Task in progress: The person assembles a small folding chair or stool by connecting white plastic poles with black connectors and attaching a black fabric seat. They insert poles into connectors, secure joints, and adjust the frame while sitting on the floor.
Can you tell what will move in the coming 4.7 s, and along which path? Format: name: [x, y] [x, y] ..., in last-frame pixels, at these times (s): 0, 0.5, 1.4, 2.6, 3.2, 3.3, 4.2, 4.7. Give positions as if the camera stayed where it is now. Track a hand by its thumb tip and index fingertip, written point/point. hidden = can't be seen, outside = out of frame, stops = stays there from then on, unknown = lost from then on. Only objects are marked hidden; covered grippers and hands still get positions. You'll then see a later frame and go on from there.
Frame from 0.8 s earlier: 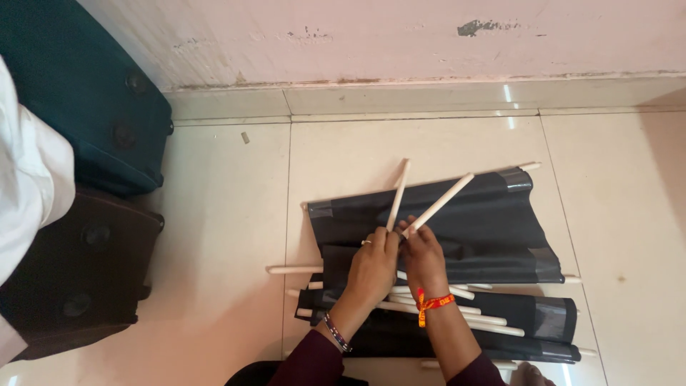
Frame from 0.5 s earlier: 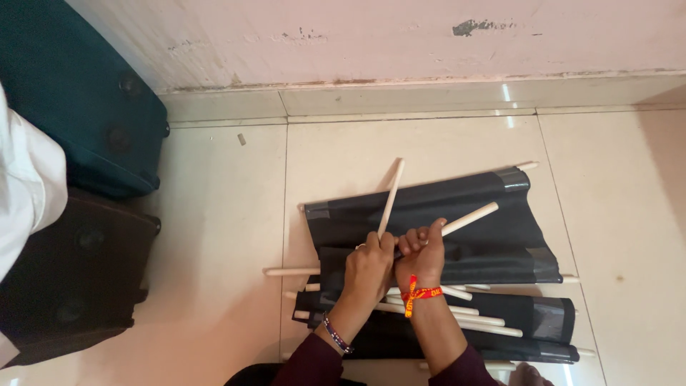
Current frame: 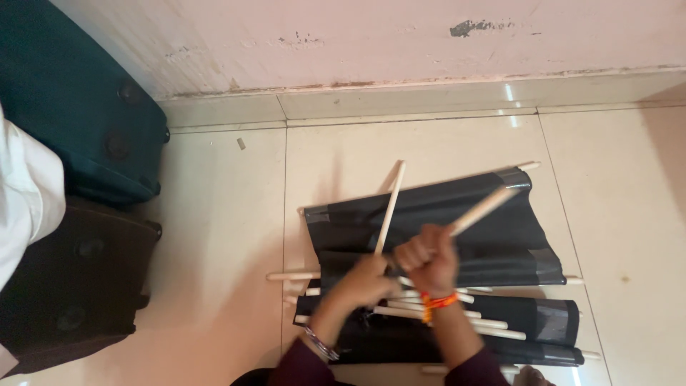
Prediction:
white plastic pole: [469, 218] [423, 222] [429, 225] stops
white plastic pole: [437, 289] [437, 289] [437, 289] [429, 284] [432, 286] [434, 288] [416, 309] [415, 318]
black plastic connector: [382, 249] [368, 244] [379, 225] stops
black plastic connector: hidden [367, 278] [367, 278] [369, 276] [369, 253] [372, 256] [364, 265] [372, 272]
left hand: [398, 290]/[391, 284] [376, 254]/[367, 237] [369, 260]/[371, 247] [360, 281]/[352, 278] [363, 260]/[360, 242] [359, 257]/[360, 244] [370, 267]/[366, 264] [387, 273]/[381, 269]
right hand: [472, 217]/[443, 245] [425, 235]/[428, 231] [503, 277]/[496, 253] [462, 289]/[459, 277] [477, 302]/[472, 290] [480, 301]/[471, 286] [455, 328]/[455, 311] [448, 331]/[456, 352]

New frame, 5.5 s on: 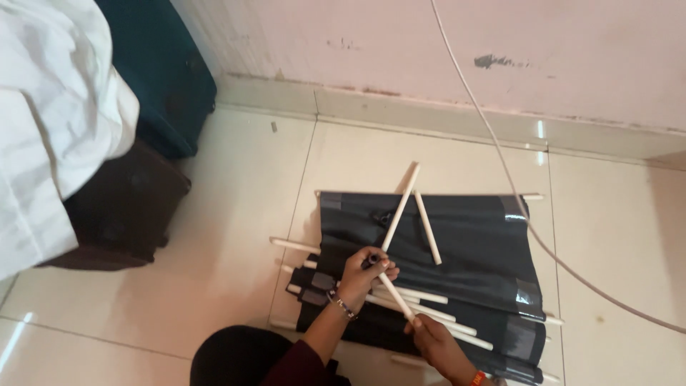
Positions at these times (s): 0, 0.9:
black plastic connector: [371, 261] [364, 248]
left hand: [384, 257]/[383, 255] [373, 247]/[374, 246]
right hand: [417, 316]/[410, 330] [428, 298]/[420, 288]

